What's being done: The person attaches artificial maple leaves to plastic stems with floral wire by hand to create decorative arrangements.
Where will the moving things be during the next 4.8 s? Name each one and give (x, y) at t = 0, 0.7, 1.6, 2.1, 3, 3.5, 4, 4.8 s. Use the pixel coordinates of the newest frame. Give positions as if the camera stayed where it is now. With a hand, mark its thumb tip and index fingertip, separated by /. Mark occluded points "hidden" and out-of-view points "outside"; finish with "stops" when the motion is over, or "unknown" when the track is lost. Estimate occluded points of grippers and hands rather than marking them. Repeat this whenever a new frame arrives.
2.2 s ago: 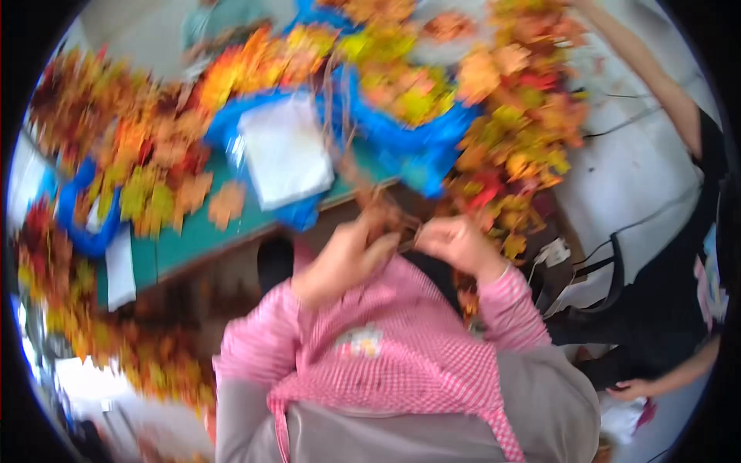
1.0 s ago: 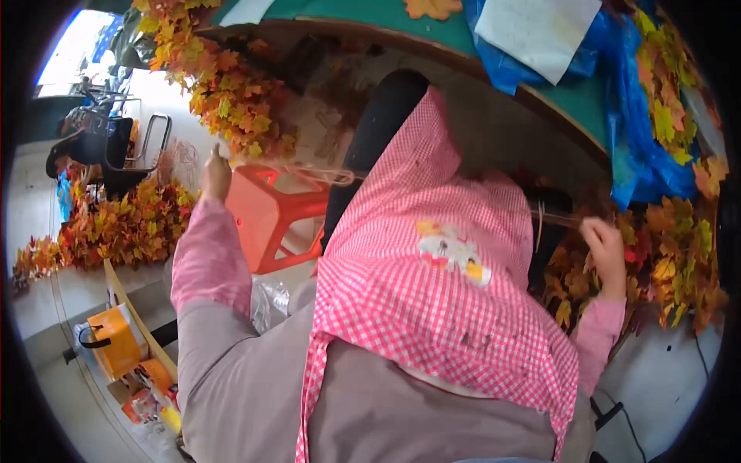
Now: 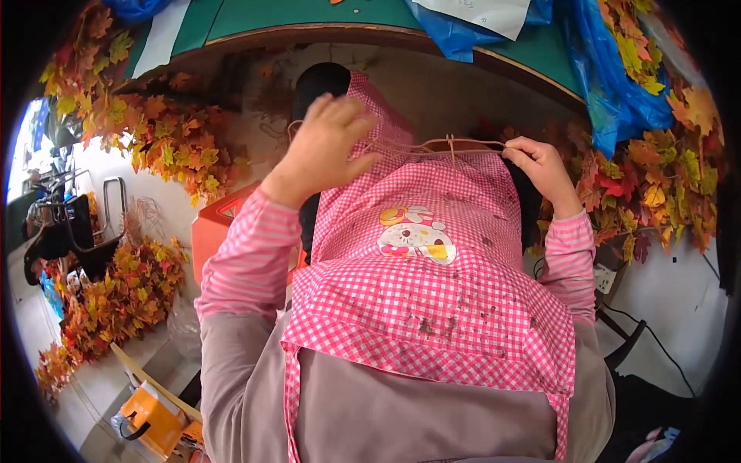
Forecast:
brown plastic stem with ring end: (417, 147) (401, 131) (410, 136) (419, 157) (255, 166) (255, 139) (226, 199) (393, 162)
bunch of brown plastic stems: (405, 148) (398, 132) (469, 141) (437, 149) (262, 152) (264, 164) (238, 187) (425, 161)
left hand: (374, 148)/(374, 121) (398, 137)/(394, 135) (402, 151)/(396, 151) (340, 181)/(342, 177) (246, 176)/(250, 178) (252, 126)/(260, 140) (150, 189)/(160, 185) (173, 193)/(167, 196)
right hand: (508, 153)/(507, 150) (406, 129)/(406, 129) (406, 137)/(405, 129) (497, 112)/(499, 117) (439, 80)/(441, 70) (426, 119)/(426, 110) (254, 199)/(235, 174) (639, 163)/(633, 139)

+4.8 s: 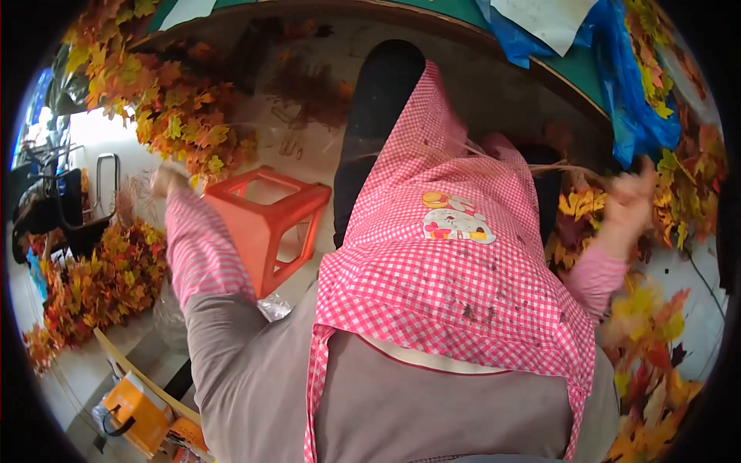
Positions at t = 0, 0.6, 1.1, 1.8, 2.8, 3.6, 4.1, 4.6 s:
brown plastic stem with ring end: (434, 154) (453, 152) (484, 157) (484, 112) (461, 137) (347, 151) (468, 142) (379, 132)
bunch of brown plastic stems: (463, 156) (486, 154) (523, 150) (467, 104) (439, 112) (286, 137) stops
left hand: (172, 173)/(163, 177) (229, 138)/(219, 142) (476, 172)/(473, 168) (337, 89)/(337, 84) (432, 130)/(418, 126) (307, 133)/(339, 148) (357, 89)/(369, 101) (426, 136)/(431, 139)
right hand: (647, 175)/(643, 155) (608, 183)/(604, 168) (603, 188)/(594, 179) (560, 156)/(562, 158) (508, 148)/(511, 155) (375, 153)/(365, 143) (507, 143)/(502, 136) (418, 109)/(412, 108)

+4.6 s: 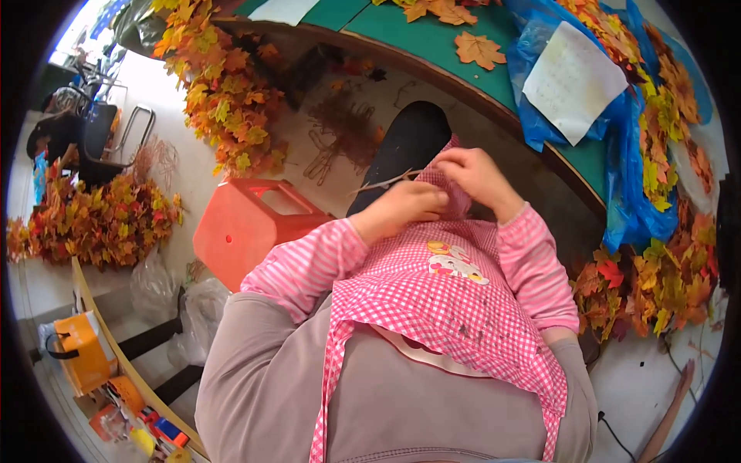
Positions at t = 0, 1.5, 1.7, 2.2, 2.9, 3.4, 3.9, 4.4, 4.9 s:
brown plastic stem with ring end: (405, 177) (428, 225) (407, 274) (415, 280) (431, 278) (438, 275) (447, 259) (390, 191) (375, 194)
left hand: (444, 191)/(447, 196) (390, 235)/(398, 225) (396, 263)/(409, 253) (388, 269)/(404, 251) (394, 259)/(407, 244) (402, 256)/(410, 242) (406, 240)/(412, 233) (379, 188)/(384, 187) (322, 148)/(329, 147)
right hand: (444, 166)/(439, 165) (463, 224)/(472, 227) (431, 149)/(435, 138) (440, 136)/(445, 127) (441, 136)/(445, 128) (451, 127)/(450, 123) (500, 186)/(505, 184) (384, 152)/(379, 116) (504, 202)/(514, 195)

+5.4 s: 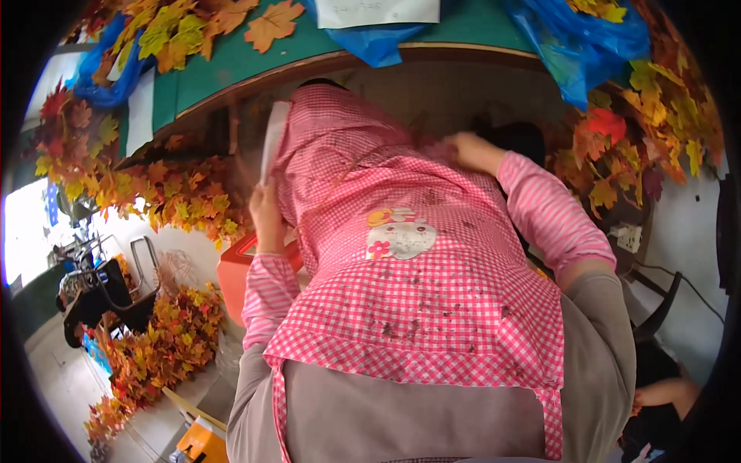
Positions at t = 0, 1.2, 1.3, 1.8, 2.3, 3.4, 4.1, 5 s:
brown plastic stem with ring end: (330, 191) (328, 185) (324, 196) (254, 239) hidden (343, 109) (351, 113) (340, 122)
left hand: (270, 180)/(274, 178) (276, 184)/(283, 184) (278, 183)/(284, 183) (185, 232)/(200, 214) (373, 159)/(380, 154) (365, 120)/(370, 125) (369, 126)/(368, 124) (356, 129)/(355, 131)
right hand: (446, 156)/(442, 150) (470, 160)/(469, 150) (480, 161)/(479, 151) (426, 159)/(423, 153) (344, 145)/(329, 99) unknown

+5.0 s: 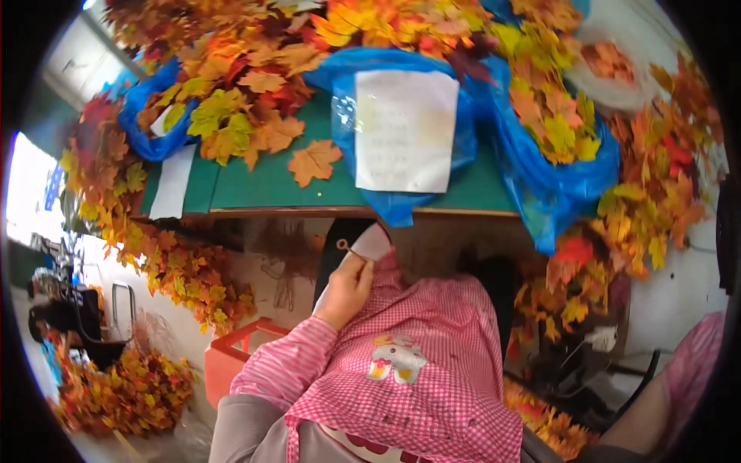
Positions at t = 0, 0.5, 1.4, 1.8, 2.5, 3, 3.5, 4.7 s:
brown plastic stem with ring end: (355, 255) (352, 251) (375, 261) (391, 260) (392, 259) (387, 253) (393, 257) (358, 233)
yellow-green maple leaf sprig: hidden hidden hidden (534, 32) (587, 92) (556, 82) (565, 82) (403, 271)
left hand: (369, 264)/(367, 264) (366, 261)/(365, 259) (388, 272)/(388, 269) (397, 267)/(397, 265) (398, 267)/(399, 266) (395, 263)/(394, 261) (396, 263)/(397, 263) (374, 240)/(380, 240)
right hand: (610, 219)/(586, 166) (651, 268)/(645, 225) (545, 137)/(543, 136) (519, 36)/(551, 26) (577, 93)/(584, 97) (580, 92)/(582, 92) (586, 90)/(588, 93) (401, 246)/(400, 239)

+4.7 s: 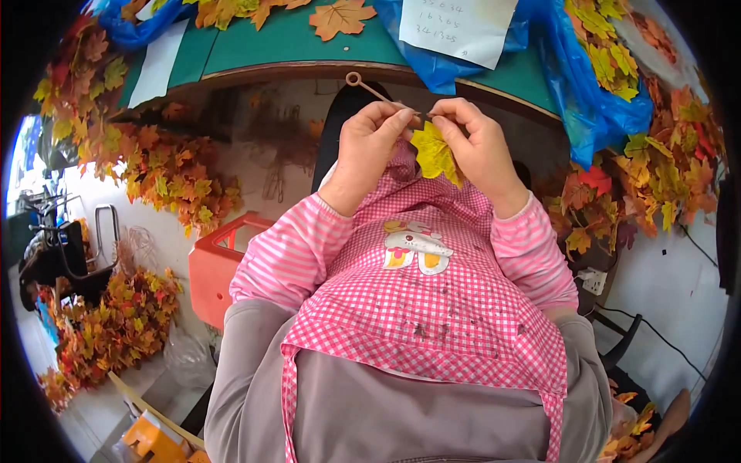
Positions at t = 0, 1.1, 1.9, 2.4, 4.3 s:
brown plastic stem with ring end: (388, 102) (385, 116) (360, 130) (418, 125) (392, 157)
yellow-green maple leaf sprig: (435, 152) (416, 164) (398, 107) (379, 117) (398, 178)
left hand: (407, 111)/(412, 113) (404, 131)/(401, 134) (377, 151)/(381, 144) (356, 125)/(358, 116) (386, 159)/(387, 156)
right hand: (439, 122)/(437, 115) (415, 133)/(416, 127) (416, 141)/(411, 147) (442, 138)/(443, 133) (408, 158)/(400, 150)

